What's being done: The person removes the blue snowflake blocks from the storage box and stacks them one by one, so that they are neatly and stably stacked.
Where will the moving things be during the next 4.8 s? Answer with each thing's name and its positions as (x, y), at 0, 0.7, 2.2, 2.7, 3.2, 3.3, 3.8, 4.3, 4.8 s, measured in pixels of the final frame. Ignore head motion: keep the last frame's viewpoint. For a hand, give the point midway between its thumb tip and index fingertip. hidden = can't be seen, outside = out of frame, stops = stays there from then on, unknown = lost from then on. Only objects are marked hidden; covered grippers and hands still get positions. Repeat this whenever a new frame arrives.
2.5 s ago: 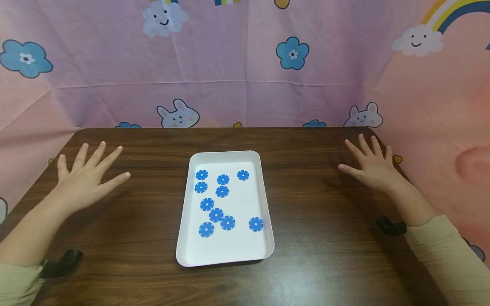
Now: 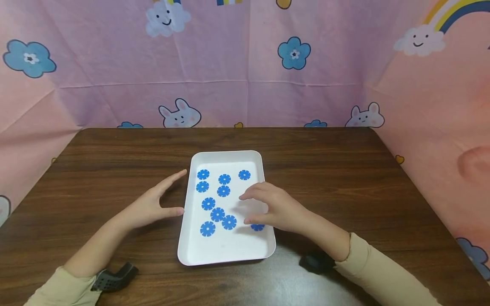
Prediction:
blue snowflake block: (229, 222) (229, 222) (231, 224) (231, 220) (245, 209) (249, 207) (268, 198) (285, 194) (290, 194)
right hand: (235, 211) (221, 222) (220, 225) (222, 222) (236, 211) (240, 209) (260, 200) (276, 196) (280, 196)

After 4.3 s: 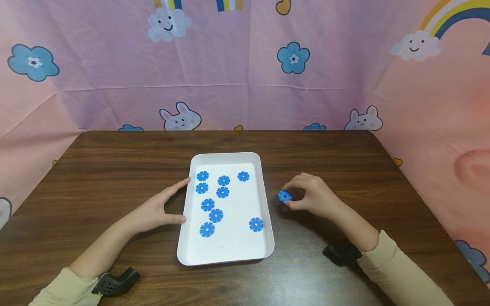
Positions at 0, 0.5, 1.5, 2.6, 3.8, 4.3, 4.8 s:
right hand: (276, 198) (280, 198) (280, 196) (245, 199) (205, 217) stops

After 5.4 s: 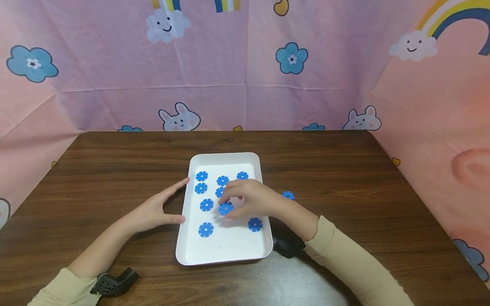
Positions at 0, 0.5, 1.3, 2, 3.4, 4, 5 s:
blue snowflake block: (226, 208) (243, 200) (272, 194) (288, 194) stops
right hand: (215, 212) (232, 203) (262, 195) (277, 196) (278, 197) (277, 197) (262, 190)

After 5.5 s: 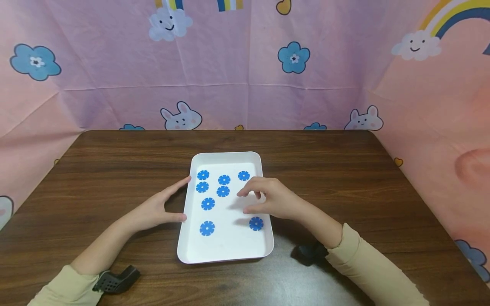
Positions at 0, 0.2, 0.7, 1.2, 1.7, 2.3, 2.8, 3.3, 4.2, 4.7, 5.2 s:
blue snowflake block: (207, 229) (207, 229) (207, 229) (207, 229) (207, 229) (209, 229) (214, 222) (227, 213) (262, 201) (278, 196) (289, 194)
right hand: (233, 205) (223, 212) (206, 226) (199, 229) (199, 231) (200, 231) (204, 224) (219, 215) (253, 203) (270, 199) (281, 195)

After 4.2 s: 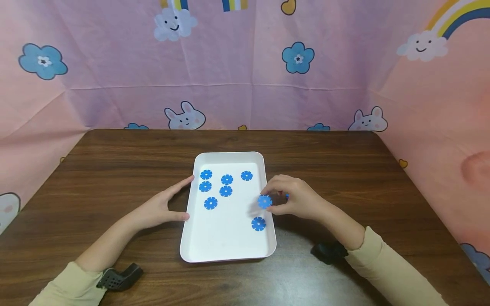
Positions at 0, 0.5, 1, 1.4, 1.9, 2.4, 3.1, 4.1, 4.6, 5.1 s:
blue snowflake block: (265, 201) (281, 196) (292, 194) (294, 195) (293, 195) (292, 195) (292, 195) hidden hidden hidden
right hand: (256, 203) (273, 199) (284, 195) (286, 196) (285, 197) (284, 197) (284, 195) (251, 192) (229, 192) (213, 191)

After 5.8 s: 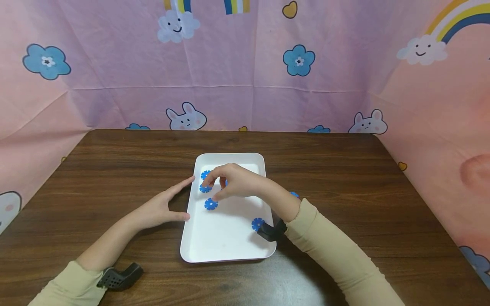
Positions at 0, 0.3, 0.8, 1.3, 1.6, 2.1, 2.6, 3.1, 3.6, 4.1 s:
blue snowflake block: (211, 204) (211, 204) (211, 204) (210, 203) (208, 205) (207, 202) (211, 190) (229, 182) (251, 185) (271, 190)
right hand: (201, 194) (201, 196) (200, 203) (200, 205) (198, 206) (197, 203) (202, 191) (220, 186) (241, 188) (262, 191)

